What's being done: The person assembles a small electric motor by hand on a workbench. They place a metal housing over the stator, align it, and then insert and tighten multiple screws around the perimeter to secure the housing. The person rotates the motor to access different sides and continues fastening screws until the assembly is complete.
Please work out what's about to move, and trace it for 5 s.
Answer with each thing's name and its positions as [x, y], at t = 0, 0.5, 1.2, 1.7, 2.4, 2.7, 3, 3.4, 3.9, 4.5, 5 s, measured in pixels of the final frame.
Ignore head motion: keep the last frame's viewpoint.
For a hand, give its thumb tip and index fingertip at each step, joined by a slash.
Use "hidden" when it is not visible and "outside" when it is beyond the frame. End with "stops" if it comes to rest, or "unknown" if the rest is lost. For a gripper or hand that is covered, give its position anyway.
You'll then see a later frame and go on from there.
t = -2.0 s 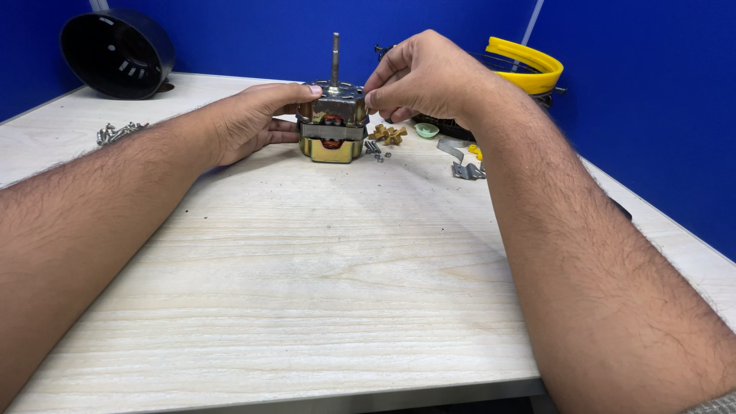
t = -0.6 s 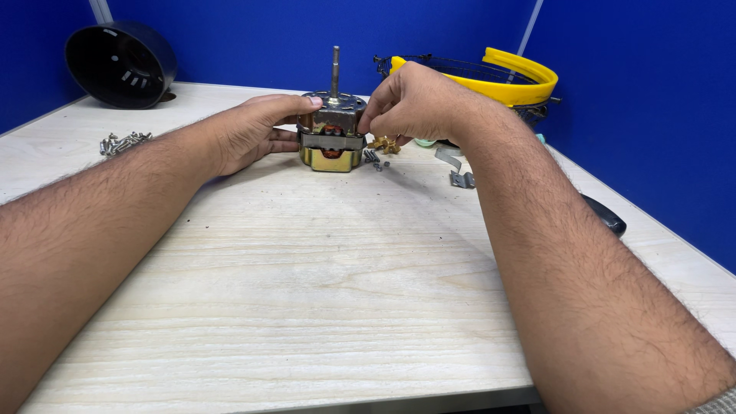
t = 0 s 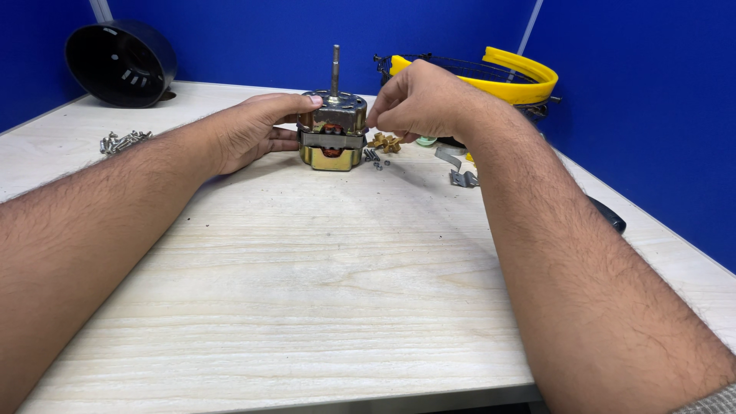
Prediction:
steel housing screw: hidden hidden hidden hidden [379, 125] [371, 114] [364, 122] [364, 125] [362, 126] hidden hidden
left hand: [319, 98]/[322, 113] [320, 98]/[322, 113] [309, 87]/[310, 102] [316, 90]/[310, 101] stops
right hand: [376, 127]/[372, 120] [383, 151]/[387, 143] [378, 157]/[379, 144] [380, 150]/[386, 138] [376, 115]/[380, 110] [373, 113]/[372, 99] [366, 118]/[366, 105] [364, 118]/[368, 107] [365, 120]/[370, 110] [364, 130]/[370, 120] [364, 138]/[369, 132]

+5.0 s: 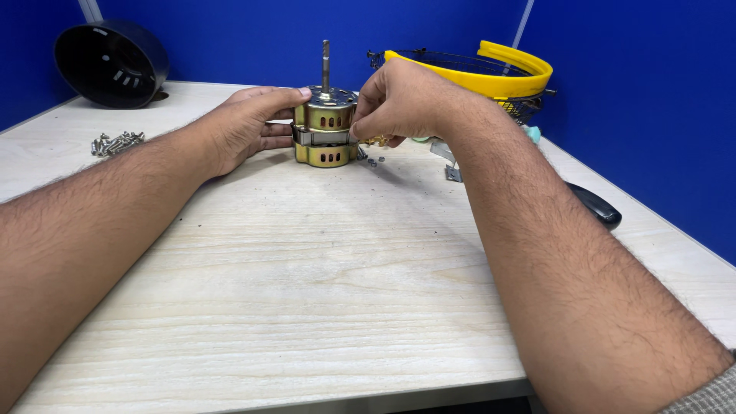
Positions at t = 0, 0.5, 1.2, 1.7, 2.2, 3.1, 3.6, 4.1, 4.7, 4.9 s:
steel housing screw: hidden hidden [364, 153] [357, 137] [348, 117] hidden hidden hidden hidden hidden
steel housing screw: hidden hidden hidden [361, 153] [361, 153] [361, 153] [361, 153] [363, 136] [364, 115] [364, 109]
left hand: [309, 92]/[307, 104] [308, 91]/[307, 104] [285, 71]/[282, 88] [301, 90]/[297, 97] [304, 92]/[301, 102] [305, 93]/[299, 104] [303, 90]/[298, 102] [314, 91]/[295, 88] [309, 95]/[299, 91] [309, 95]/[300, 92]
right hand: [357, 137]/[363, 130] [402, 131]/[405, 122] [371, 158]/[375, 146] [369, 149]/[383, 138] [353, 111]/[348, 97] [335, 123]/[347, 116] [382, 140]/[385, 131] [363, 156]/[363, 140] [366, 83]/[372, 87] [363, 106]/[365, 98]

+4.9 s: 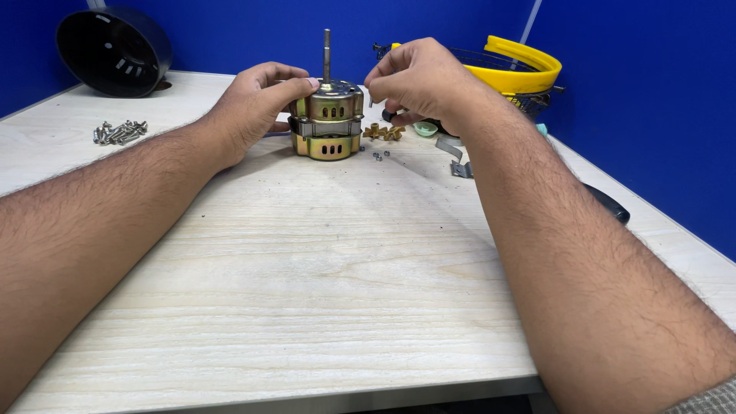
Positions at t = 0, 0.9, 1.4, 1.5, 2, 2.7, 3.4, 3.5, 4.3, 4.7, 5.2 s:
steel housing screw: [371, 99] [359, 110] [357, 114] [357, 115] [357, 115] hidden hidden hidden hidden hidden hidden
left hand: [315, 84]/[306, 81] [314, 84]/[304, 81] [314, 85]/[304, 82] [314, 85]/[304, 82] [314, 85]/[304, 82] [301, 62]/[300, 84] [308, 77]/[305, 93] [302, 80]/[297, 74] [326, 163]/[310, 73] [328, 111]/[294, 72] [299, 68]/[296, 85]
right hand: [369, 97]/[371, 88] [366, 109]/[368, 96] [362, 115]/[364, 103] [362, 116]/[363, 104] [362, 114]/[363, 102] [368, 130]/[371, 75] [363, 141]/[357, 76] [365, 159]/[358, 78] [362, 140]/[346, 79] [378, 146]/[364, 91] [380, 151]/[374, 103]

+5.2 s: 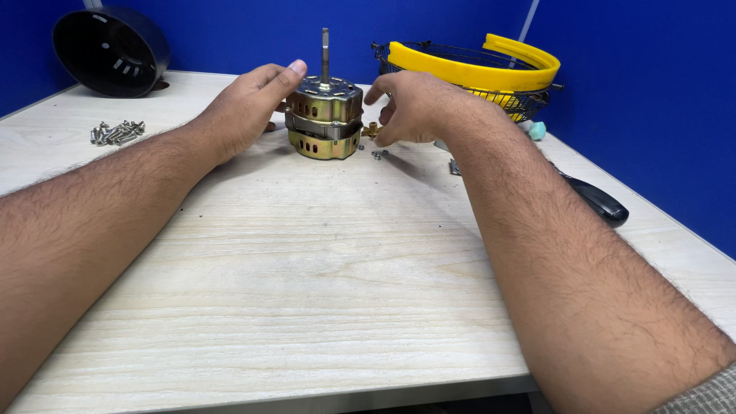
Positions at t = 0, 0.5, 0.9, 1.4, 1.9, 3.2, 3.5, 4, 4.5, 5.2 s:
small steel nut: [384, 153] [385, 154] [381, 127] [374, 79] [369, 89] hidden hidden hidden [336, 75] [334, 75]
left hand: [298, 67]/[296, 84] [328, 100]/[299, 70] [315, 69]/outside [341, 159]/[349, 108] [336, 164]/[349, 114] [343, 153]/[346, 100] [343, 130]/[342, 100] [321, 81]/[313, 69] [321, 80]/[321, 70] [319, 78]/[321, 70]
right hand: [378, 150]/[373, 102] [387, 160]/[384, 146] [392, 100]/[398, 102] [385, 70]/[370, 78] [382, 82]/[365, 87] [362, 99]/[364, 105] [366, 91]/[369, 96] [350, 67]/[355, 71] [340, 74]/[342, 74] [341, 75]/[347, 69]

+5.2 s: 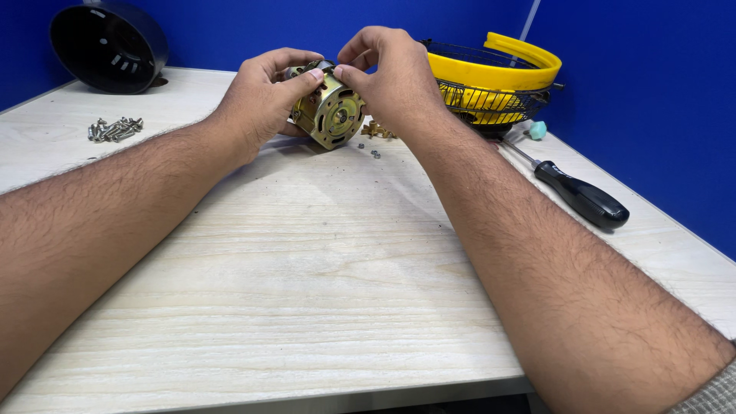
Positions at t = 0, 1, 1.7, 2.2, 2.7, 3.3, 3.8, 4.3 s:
small steel nut: [333, 70] hidden hidden hidden [339, 256] [339, 256] hidden hidden
right hand: [340, 70]/[347, 64] [347, 76]/[346, 65] [321, 113]/[349, 73] [330, 101]/[345, 64] [352, 211]/[377, 203] [311, 281]/[325, 238] [284, 250]/[299, 239] [341, 52]/[343, 39]

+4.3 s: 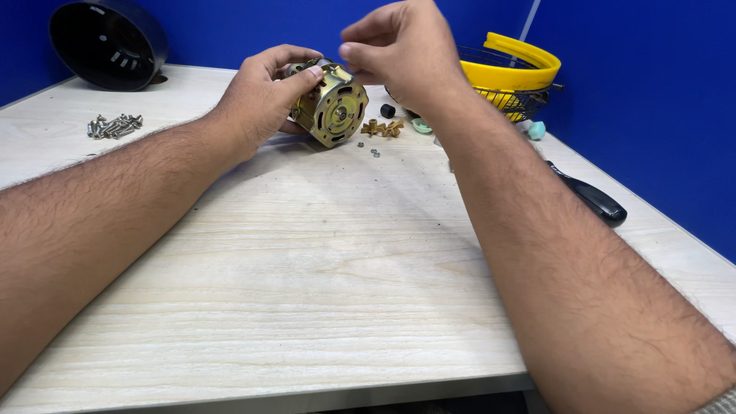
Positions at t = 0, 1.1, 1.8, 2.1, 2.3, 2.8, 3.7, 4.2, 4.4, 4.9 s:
right hand: [343, 48]/[345, 35] [341, 66]/[347, 40] [345, 68]/[343, 35] [347, 75]/[337, 45] [337, 81]/[330, 54] [330, 101]/[327, 46] [325, 114]/[339, 39] [324, 115]/[337, 74] [322, 113]/[337, 69] [323, 114]/[336, 66]

